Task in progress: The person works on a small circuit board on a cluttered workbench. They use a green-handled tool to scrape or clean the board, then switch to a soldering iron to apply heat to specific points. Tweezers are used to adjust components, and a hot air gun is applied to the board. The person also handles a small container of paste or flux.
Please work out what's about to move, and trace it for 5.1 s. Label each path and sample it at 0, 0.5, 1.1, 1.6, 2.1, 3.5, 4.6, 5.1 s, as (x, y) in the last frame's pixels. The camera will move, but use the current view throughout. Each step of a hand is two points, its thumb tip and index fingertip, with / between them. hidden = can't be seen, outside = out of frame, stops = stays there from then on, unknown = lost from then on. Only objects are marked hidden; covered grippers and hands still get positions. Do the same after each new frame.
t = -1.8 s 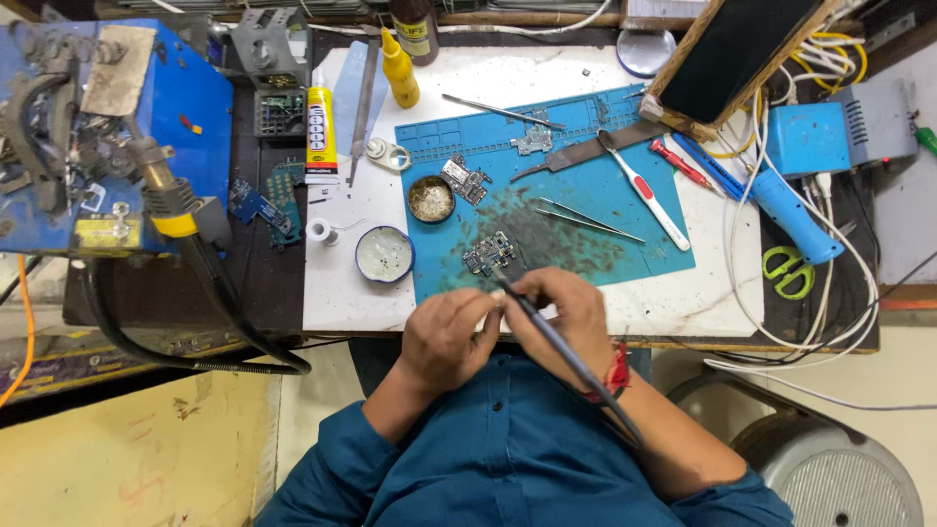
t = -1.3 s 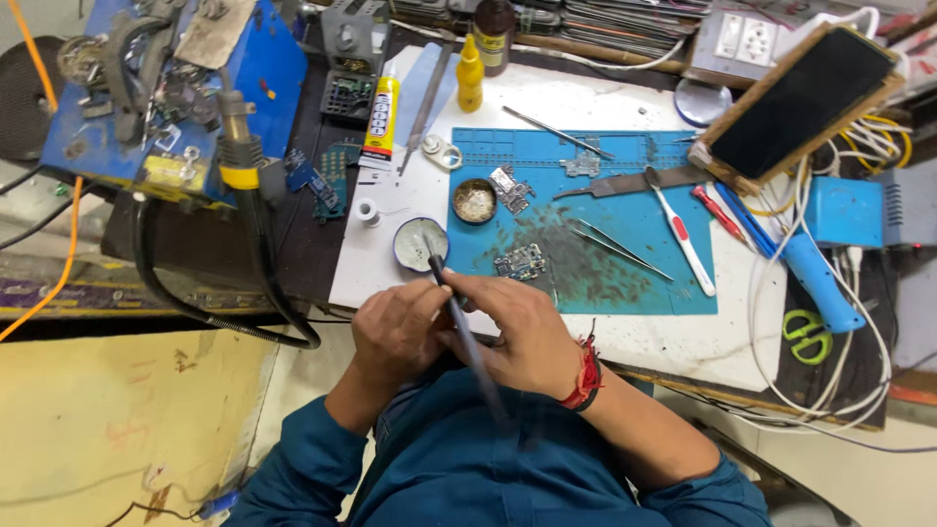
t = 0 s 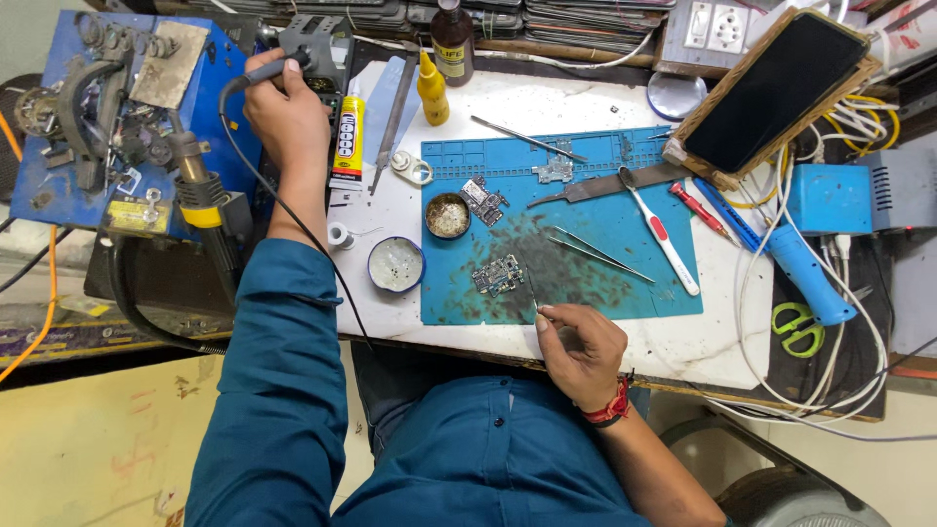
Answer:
grey-handled soldering iron: (268, 70) (290, 68) stops
small dark circuit board with gold contacts: (498, 275) (498, 275) (498, 275) (500, 283) (501, 285) (508, 287) (515, 289) (516, 290)
metal tweezers: (600, 255) (600, 255) (600, 255) (600, 255) (600, 255) (627, 291) (563, 328) (556, 324)
left hand: (292, 63)/(282, 55) (309, 112)/(280, 87) (424, 317)/(393, 286) (496, 300)/(476, 252) (494, 298)/(479, 253) (502, 305)/(487, 251) (509, 311)/(495, 249) (511, 311)/(496, 248)
right hand: (543, 318)/(546, 307) (540, 315)/(544, 304) (527, 313)/(534, 298) (521, 318)/(522, 286) (515, 317)/(517, 290) (596, 277)/(611, 271) (533, 314)/(536, 296) (531, 314)/(533, 295)

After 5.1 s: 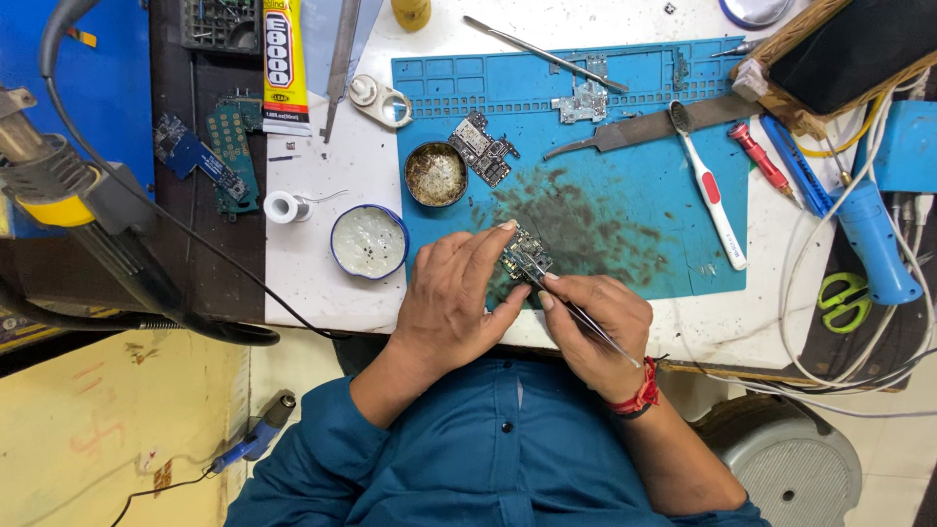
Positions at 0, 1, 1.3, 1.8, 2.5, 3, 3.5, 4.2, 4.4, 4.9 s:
metal tweezers: (580, 313) (581, 313) (579, 313) (580, 313) (577, 313) (578, 314) (580, 312) (597, 296) stops
right hand: (547, 297)/(552, 278) (548, 295)/(550, 276) (547, 296)/(549, 277) (547, 296)/(550, 278) (544, 295)/(547, 277) (544, 295)/(547, 276) (547, 294)/(550, 276) (563, 284)/(575, 258) (562, 287)/(568, 260) (561, 284)/(562, 268)

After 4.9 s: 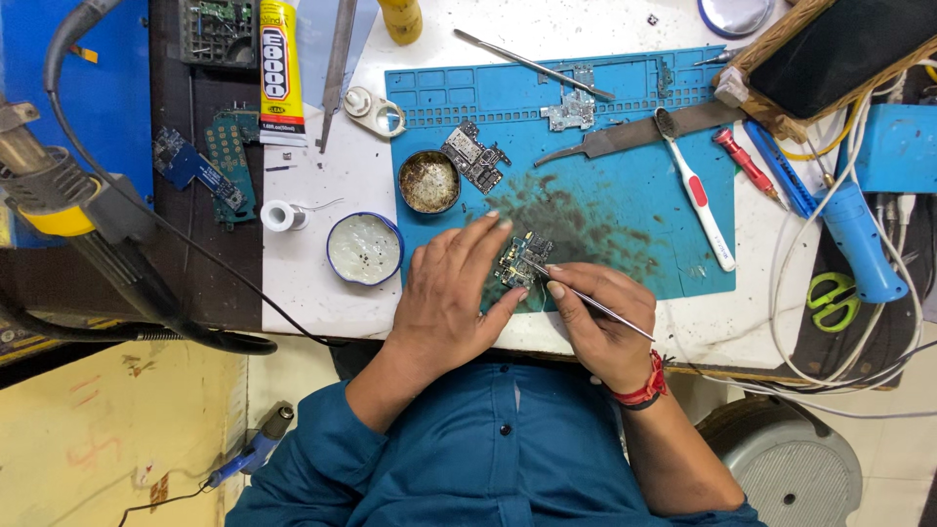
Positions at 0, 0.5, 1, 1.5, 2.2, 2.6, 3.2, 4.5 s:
metal tweezers: (589, 300) (589, 298) (588, 299) (589, 298) (593, 297) (591, 297) (591, 296) (617, 282)
left hand: (520, 296)/(502, 227) (520, 296)/(509, 243) (521, 295)/(508, 241) (520, 295)/(509, 241) (520, 295)/(508, 241) (521, 295)/(508, 241) (520, 294)/(507, 241) (550, 462)/(546, 426)
right hand: (555, 285)/(555, 269) (553, 286)/(553, 271) (552, 283)/(553, 269) (552, 283)/(553, 268) (555, 282)/(554, 268) (555, 280)/(555, 267) (554, 279)/(553, 264) (593, 280)/(587, 274)

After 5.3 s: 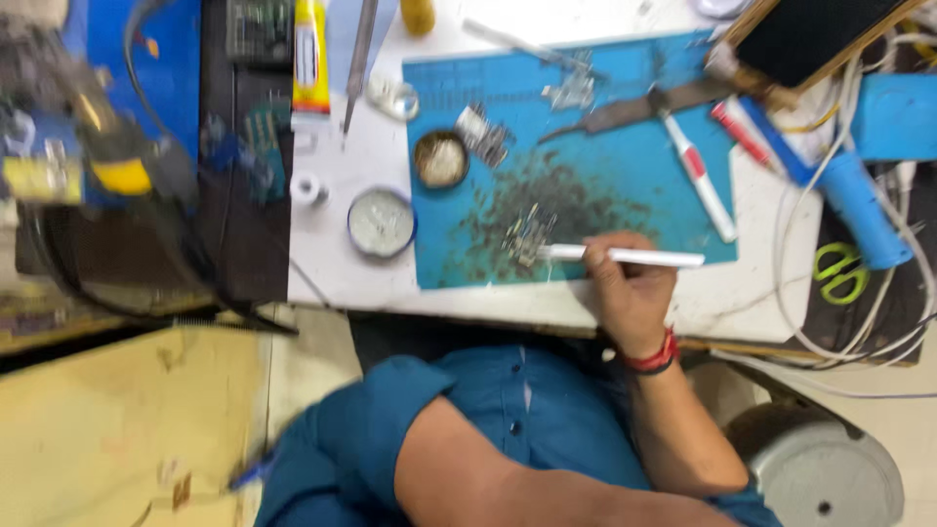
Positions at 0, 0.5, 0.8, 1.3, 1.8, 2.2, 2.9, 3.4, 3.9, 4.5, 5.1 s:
small dark circuit board with gold contacts: (529, 234) (529, 234) (529, 234) (512, 240) (510, 239) (512, 240) (517, 249) stops
metal tweezers: (621, 255) (605, 263) (596, 273) (576, 272) (575, 274) (576, 270) (579, 272) hidden hidden hidden (606, 336)
right hand: (588, 259)/(586, 254) (582, 262)/(579, 254) (566, 262)/(576, 251) (541, 260)/(544, 246) (543, 261)/(545, 249) (543, 259)/(545, 247) (547, 257)/(551, 246) (856, 428)/(860, 408) (846, 415)/(859, 390) (795, 371)/(817, 339) (605, 334)/(625, 293)

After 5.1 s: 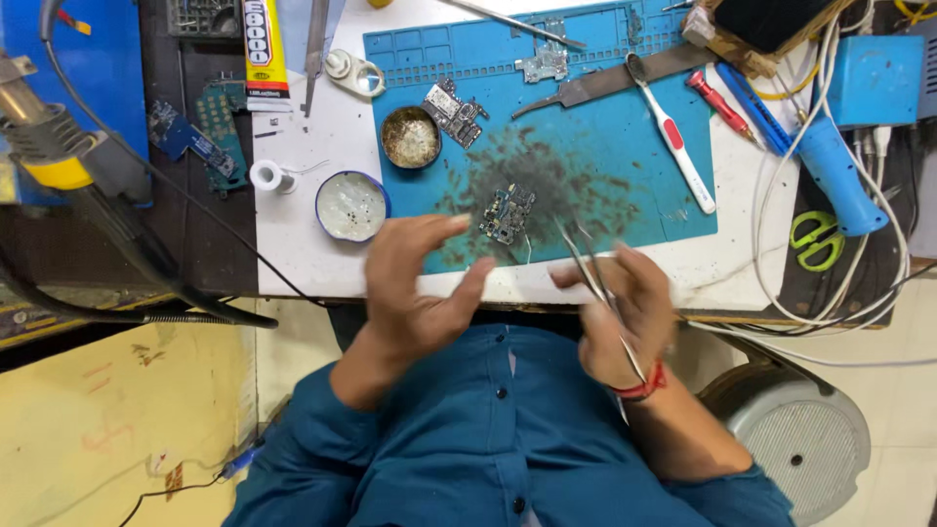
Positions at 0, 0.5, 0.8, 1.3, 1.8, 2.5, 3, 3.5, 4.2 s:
small dark circuit board with gold contacts: (507, 214) (506, 201) (506, 198) (508, 195) (508, 195) (506, 195) (508, 194) (508, 195) (502, 214)
metal tweezers: (602, 297) (568, 233) (569, 249) (571, 239) (571, 237) (569, 234) (571, 234) (569, 234) (511, 103)
left hand: (489, 260)/(458, 220) (517, 237)/(486, 164) (514, 236)/(494, 162) (515, 232)/(495, 163) (516, 232)/(497, 162) (516, 232)/(496, 163) (515, 232)/(498, 164) (516, 232)/(498, 165) (517, 232)/(493, 183)
right hand: (601, 296)/(624, 252) (542, 227)/(546, 202) (538, 233)/(544, 216) (540, 222)/(546, 207) (540, 222)/(546, 208) (540, 221)/(545, 208) (542, 222)/(546, 210) (541, 221)/(546, 210) (475, 138)/(487, 77)

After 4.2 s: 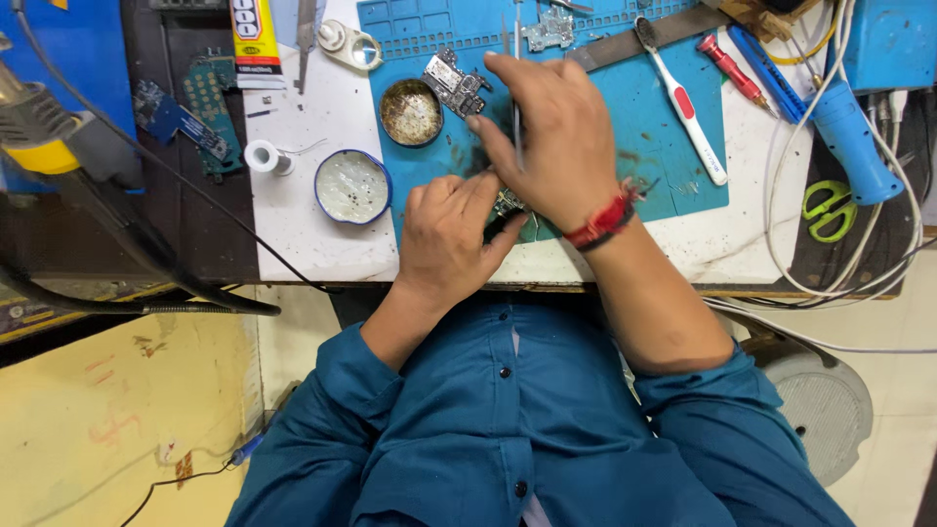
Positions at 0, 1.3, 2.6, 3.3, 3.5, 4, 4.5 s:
small dark circuit board with gold contacts: (508, 203) (507, 116) stops
small circuit board with silver shield: (455, 83) (455, 83) (455, 83) (455, 83) (455, 83) (455, 83) (528, 171)
metal tweezers: (517, 88) (593, 206) (510, 262) (601, 225) (628, 214) (605, 209) (575, 184)
black hot air gun with yellow collar: (42, 155) (42, 155) (547, 216) (460, 221) (407, 221) (446, 207) (475, 135)
left hand: (522, 221)/(498, 171) (145, 240)/(71, 232) (482, 323)/(463, 279) (394, 322)/(378, 251) (333, 306)/(309, 266) (423, 180)/(409, 181) (464, 27)/(455, 58)
right hand: (479, 125)/(492, 60) (556, 212)/(572, 186) (499, 274)/(491, 261) (497, 275)/(529, 265) (577, 221)/(606, 195) (582, 203)/(592, 175) (537, 199)/(561, 161)

